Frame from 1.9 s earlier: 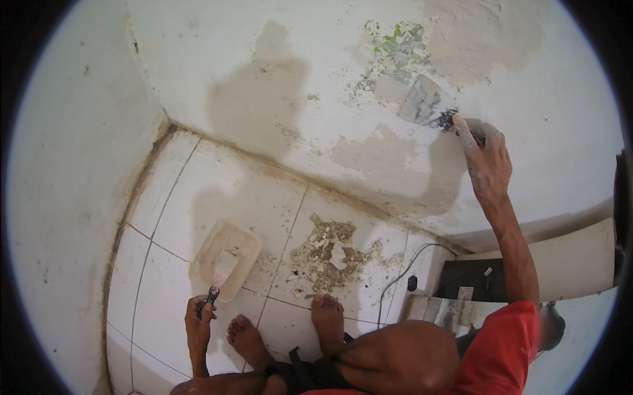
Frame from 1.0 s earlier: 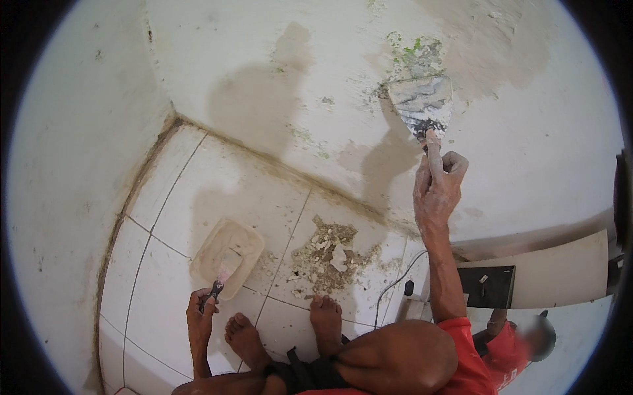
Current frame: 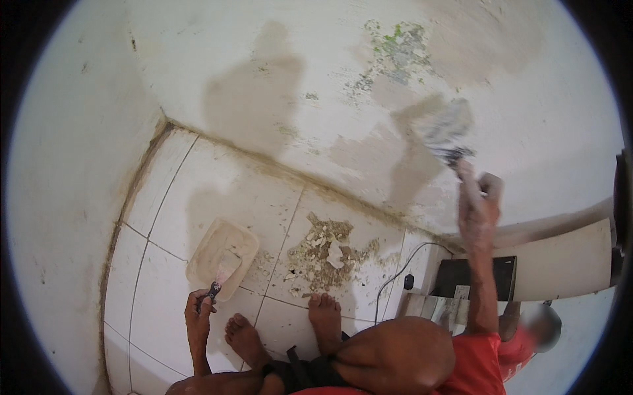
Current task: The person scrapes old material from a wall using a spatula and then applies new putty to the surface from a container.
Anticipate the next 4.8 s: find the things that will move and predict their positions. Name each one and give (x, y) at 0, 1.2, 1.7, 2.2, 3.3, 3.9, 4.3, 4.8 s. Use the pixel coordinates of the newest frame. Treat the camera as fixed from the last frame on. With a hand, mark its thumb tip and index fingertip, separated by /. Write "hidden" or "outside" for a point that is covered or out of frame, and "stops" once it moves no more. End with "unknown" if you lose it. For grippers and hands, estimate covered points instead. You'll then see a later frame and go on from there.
wide spatula with black and orange handle: (454, 146) (478, 157) (454, 237) (421, 257) (438, 235) (445, 242) stops
right hand: (466, 189)/(465, 164) (493, 198)/(493, 175) (462, 262)/(447, 249) (419, 265)/(409, 260) (447, 233)/(438, 226) (445, 242)/(438, 237) (449, 247)/(443, 239) (451, 240)/(444, 230)

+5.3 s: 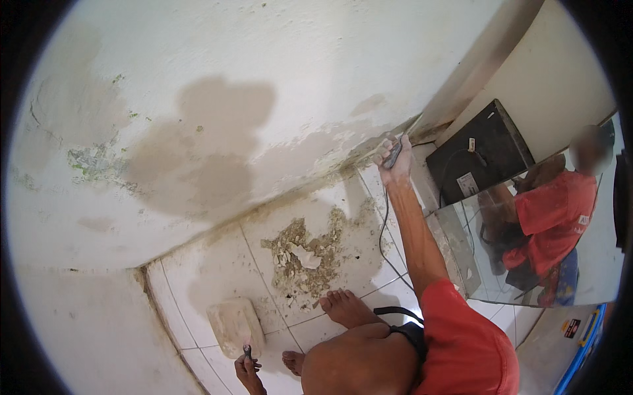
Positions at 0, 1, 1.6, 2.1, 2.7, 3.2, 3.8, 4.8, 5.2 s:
wide spatula with black and orange handle: (400, 144) (383, 187) (302, 247) (270, 276) (280, 273) (288, 269) (279, 288) (261, 308) (220, 274)
narrow putty knife with black handle: (246, 343) (247, 348) (246, 356) (243, 352) (242, 328) (249, 332) (252, 358) (254, 359) (248, 360)
left hand: (245, 358)/(249, 358) (250, 363)/(248, 361) (255, 366)/(250, 359) (247, 365)/(249, 360) (241, 338)/(247, 337) (253, 346)/(254, 341) (261, 372)/(257, 365) (261, 374)/(253, 369) (250, 371)/(251, 367)
right hand: (399, 136)/(382, 136) (380, 192)/(371, 195) (314, 264)/(314, 258) (287, 287)/(286, 278) (295, 282)/(295, 280) (304, 278)/(304, 276) (292, 292)/(294, 291) (273, 302)/(274, 297) (243, 282)/(245, 281)

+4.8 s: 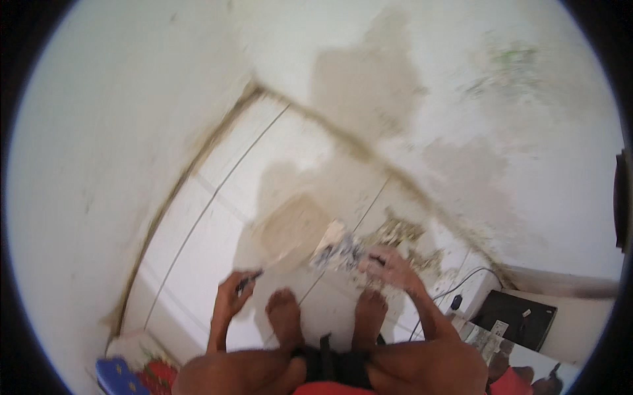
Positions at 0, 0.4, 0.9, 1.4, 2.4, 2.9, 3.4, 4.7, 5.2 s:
wide spatula with black and orange handle: (345, 253) (402, 212) (451, 194) (480, 175) (460, 173) (495, 152) (503, 77) (497, 149) (433, 146)
narrow putty knife with black handle: (265, 271) (260, 265) (273, 254) stops
left hand: (250, 285)/(250, 275) (248, 275)/(251, 271) (252, 260)/(258, 258) (265, 271)/(271, 270) (314, 310)/(311, 304) stops
right hand: (365, 263)/(364, 258) (416, 241)/(409, 240) (461, 229)/(450, 216) (506, 207)/(479, 206) (476, 193)/(461, 190) (513, 190)/(492, 166) (520, 145)/(513, 93) (473, 184)/(497, 160) (420, 173)/(436, 148)

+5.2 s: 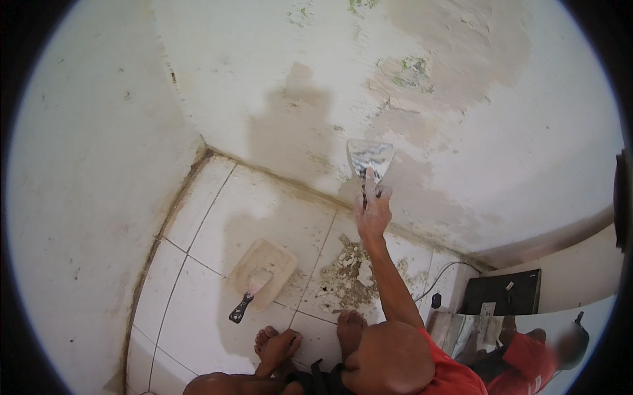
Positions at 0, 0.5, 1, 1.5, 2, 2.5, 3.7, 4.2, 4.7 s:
wide spatula with black and orange handle: (369, 170) (413, 143) (392, 172) (375, 164) (391, 90) (406, 147) (472, 187) (390, 88) (456, 141)
right hand: (363, 195)/(371, 170) (385, 162)/(413, 141) (373, 196)/(390, 172) (363, 193)/(378, 165) (370, 129)/(396, 97) (412, 187)/(409, 158) (459, 215)/(471, 188) (398, 133)/(390, 95) (470, 178)/(460, 148)

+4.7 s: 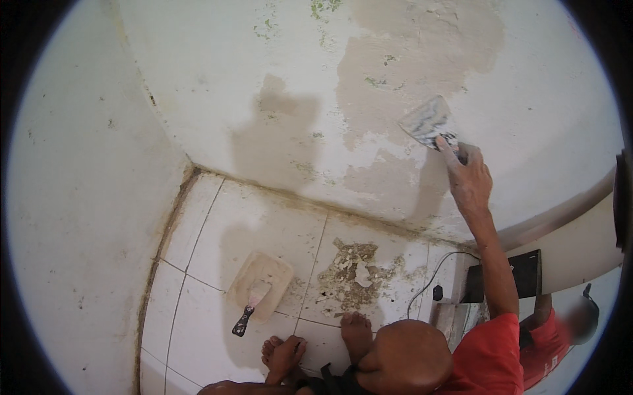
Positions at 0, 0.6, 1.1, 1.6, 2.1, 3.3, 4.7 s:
wide spatula with black and orange handle: (438, 133) (447, 106) (364, 133) (367, 92) (415, 156) (395, 127) (471, 138)
right hand: (456, 169)/(442, 140) (409, 124)/(447, 104) (362, 168)/(368, 133) (367, 133)/(376, 98) (434, 189)/(421, 160) (391, 169)/(397, 130) (480, 175)/(476, 149)

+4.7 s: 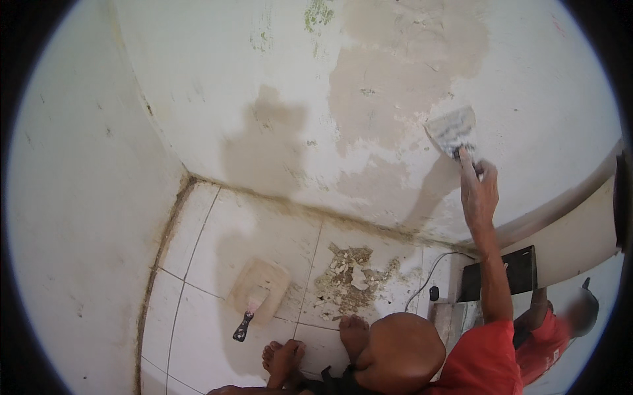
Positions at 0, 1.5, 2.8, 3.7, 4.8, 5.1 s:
wide spatula with black and orange handle: (458, 141) (444, 174) (417, 103) (429, 135) (384, 113) (312, 136)
left hand: (302, 349)/(299, 347) (243, 315)/(237, 306) (197, 374)/(220, 351) (208, 358)/(226, 324) (202, 362)/(216, 333) (200, 360)/(214, 338)
right hand: (468, 176)/(463, 151) (455, 208)/(437, 191) (391, 109)/(431, 103) (401, 147)/(438, 140) (354, 121)/(397, 111) (298, 165)/(323, 135)

